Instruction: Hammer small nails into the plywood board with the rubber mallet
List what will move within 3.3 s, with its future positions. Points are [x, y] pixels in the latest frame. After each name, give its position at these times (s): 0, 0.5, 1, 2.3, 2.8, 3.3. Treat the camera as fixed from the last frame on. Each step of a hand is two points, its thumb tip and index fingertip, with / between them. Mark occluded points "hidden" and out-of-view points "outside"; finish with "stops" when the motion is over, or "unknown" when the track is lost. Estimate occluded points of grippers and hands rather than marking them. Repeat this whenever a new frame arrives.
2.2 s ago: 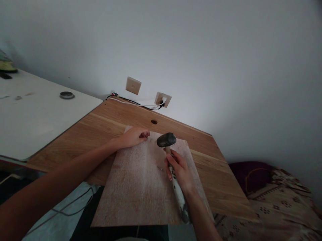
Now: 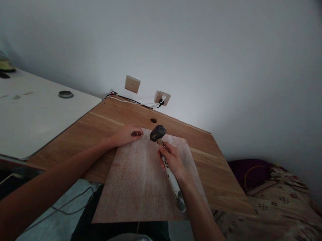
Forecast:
rubber mallet with white handle: [167, 164] [156, 159] [173, 176] [223, 184] stops
plywood board: [149, 173] [149, 173] [149, 173] [214, 176] [212, 177] [210, 176]
small metal nail: [141, 135] [140, 134] [141, 135] [196, 144] stops
left hand: [140, 136]/[141, 137] [138, 137]/[143, 131] [141, 135]/[142, 130] [194, 169]/[194, 160] [191, 168]/[191, 161] [190, 167]/[189, 161]
right hand: [157, 145]/[158, 150] [145, 141]/[146, 144] [181, 161]/[175, 162] [256, 206]/[255, 202] [259, 210]/[256, 207] [258, 215]/[249, 206]

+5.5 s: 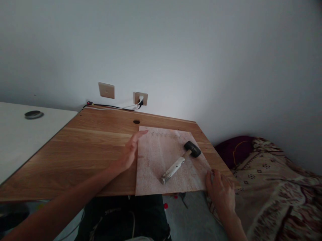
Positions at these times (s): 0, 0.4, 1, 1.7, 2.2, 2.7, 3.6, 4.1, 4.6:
rubber mallet with white handle: [182, 161] [182, 161] [182, 161] [182, 161] [182, 161] [164, 164] stops
plywood board: [170, 157] [170, 158] [170, 157] [153, 159] [142, 160] stops
small metal nail: [152, 133] [152, 133] [152, 133] [152, 133] [152, 133] [152, 133] [133, 132] hidden hidden
left hand: [130, 142]/[146, 134] [126, 124]/[142, 129] [139, 137]/[141, 139] [141, 150]/[141, 143] [139, 126]/[139, 123] [135, 124]/[136, 124] [128, 133]/[133, 133] [131, 131]/[136, 130] [132, 134]/[135, 134]

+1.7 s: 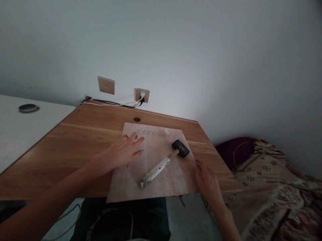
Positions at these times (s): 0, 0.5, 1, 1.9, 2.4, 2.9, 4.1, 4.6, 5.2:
plywood board: [153, 159] [142, 160] stops
left hand: [142, 150]/[141, 142] [140, 124]/[140, 121] [136, 122]/[137, 121] [128, 131]/[133, 131] [131, 129]/[136, 129] [132, 132]/[136, 132] [144, 114]/[142, 118] [142, 133]/[141, 132] [144, 127]/[140, 130]
right hand: [195, 169]/[192, 163] [175, 149]/[176, 143] [178, 148]/[176, 143] [168, 134]/[168, 136] [165, 134]/[163, 135] [164, 134]/[162, 135] [158, 119]/[163, 124] [156, 133]/[157, 135] [157, 119]/[160, 124]

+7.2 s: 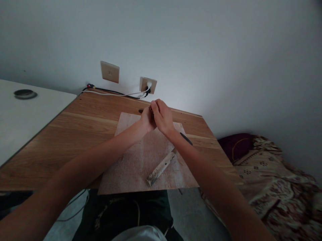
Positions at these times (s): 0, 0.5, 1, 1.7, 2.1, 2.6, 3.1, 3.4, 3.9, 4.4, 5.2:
left hand: [155, 106]/[161, 104] [164, 125]/[159, 127] [152, 136]/[154, 138] [150, 136]/[153, 137] [151, 138]/[156, 139] [151, 137]/[155, 140] [152, 138]/[155, 140] [151, 138]/[155, 139] [151, 136]/[154, 137] [149, 134]/[151, 135] [146, 130]/[148, 132]
right hand: [153, 102]/[153, 110] [169, 107]/[168, 110] [195, 149]/[194, 148] [173, 150]/[172, 147] [172, 151]/[169, 150] [169, 152]/[167, 146] stops

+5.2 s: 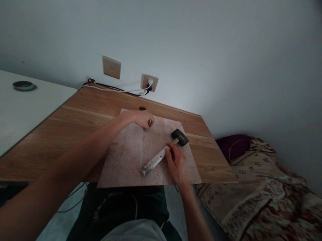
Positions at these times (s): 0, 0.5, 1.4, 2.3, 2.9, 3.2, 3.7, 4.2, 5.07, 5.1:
plywood board: [149, 147] [149, 147] [149, 147] [149, 147] [149, 147] [149, 147] [146, 149] [102, 140] [112, 146] [116, 148]
left hand: [146, 128]/[148, 129] [144, 126]/[146, 127] [140, 121]/[145, 124] [136, 118]/[141, 119] [170, 128]/[170, 128] [133, 151]/[135, 150] [108, 151]/[110, 144] [45, 125]/[44, 127] [56, 138]/[53, 139] [61, 141]/[59, 141]
right hand: [168, 149]/[165, 144] [167, 149]/[166, 145] [167, 149]/[166, 144] [167, 149]/[166, 144] [169, 148]/[168, 143] [191, 155]/[191, 150] [186, 161]/[186, 157] [149, 157]/[149, 152] [161, 155]/[159, 153] [165, 155]/[164, 152]

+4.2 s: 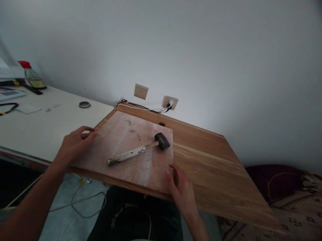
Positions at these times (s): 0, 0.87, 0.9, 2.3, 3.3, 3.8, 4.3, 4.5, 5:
rubber mallet with white handle: [142, 149] [142, 149] [142, 149] [196, 194] [215, 183] [216, 185] [214, 185] [217, 182] [213, 180]
plywood board: [131, 149] [137, 155] [140, 157] [169, 186] [161, 183] stops
small metal nail: hidden hidden hidden hidden [188, 148] [196, 152] [196, 153] [196, 150] [194, 150]
left hand: [96, 133]/[94, 134] [101, 143]/[97, 143] [104, 145]/[100, 145] [150, 150]/[154, 142] [185, 149]/[188, 150] [191, 151]/[196, 154] [193, 153]/[196, 154] [191, 153]/[196, 151] [191, 153]/[196, 149]
right hand: [168, 172]/[168, 167] [180, 172]/[178, 169] [184, 173]/[183, 170] [193, 184]/[191, 187] [209, 172]/[209, 163] [209, 173]/[209, 162] [209, 169]/[205, 166] [211, 166]/[208, 167] [206, 164]/[205, 169]

